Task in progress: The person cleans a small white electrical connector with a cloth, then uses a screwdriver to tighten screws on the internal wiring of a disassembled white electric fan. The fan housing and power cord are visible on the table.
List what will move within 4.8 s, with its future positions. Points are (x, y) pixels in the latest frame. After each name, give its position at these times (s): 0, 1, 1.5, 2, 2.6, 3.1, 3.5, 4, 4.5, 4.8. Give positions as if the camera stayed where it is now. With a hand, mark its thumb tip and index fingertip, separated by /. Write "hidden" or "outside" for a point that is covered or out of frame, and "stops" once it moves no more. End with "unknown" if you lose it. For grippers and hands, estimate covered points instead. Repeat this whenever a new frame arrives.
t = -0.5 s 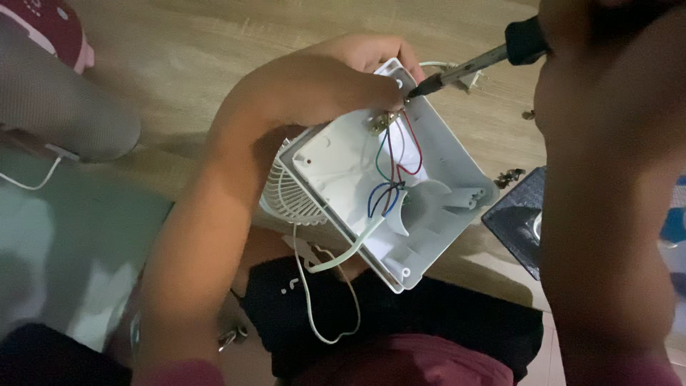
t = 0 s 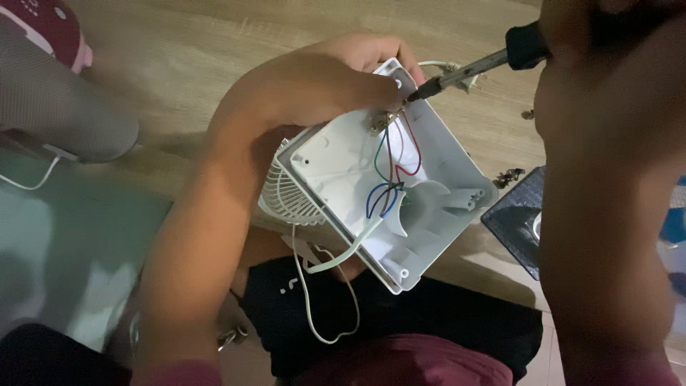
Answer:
black-handled soldering iron: (517, 49) (527, 51) (519, 38) (527, 48) (527, 38) (517, 37) (511, 28) (518, 46) (535, 79) (533, 121)
left hand: (401, 102)/(416, 88) (394, 100)/(413, 86) (394, 97)/(412, 83) (400, 98)/(410, 85) (401, 99)/(411, 82) (388, 92)/(402, 83) (389, 89)/(407, 83) (394, 101)/(405, 90) (403, 108)/(413, 101) (399, 111)/(411, 102)
right hand: (570, 23)/(583, 8) (570, 36)/(582, 11) (570, 47)/(583, 17) (582, 68)/(591, 32) (586, 68)/(588, 29) (603, 69)/(594, 30) (617, 73)/(600, 37) (628, 77)/(602, 41) (619, 81)/(587, 55) (617, 147)/(591, 133)

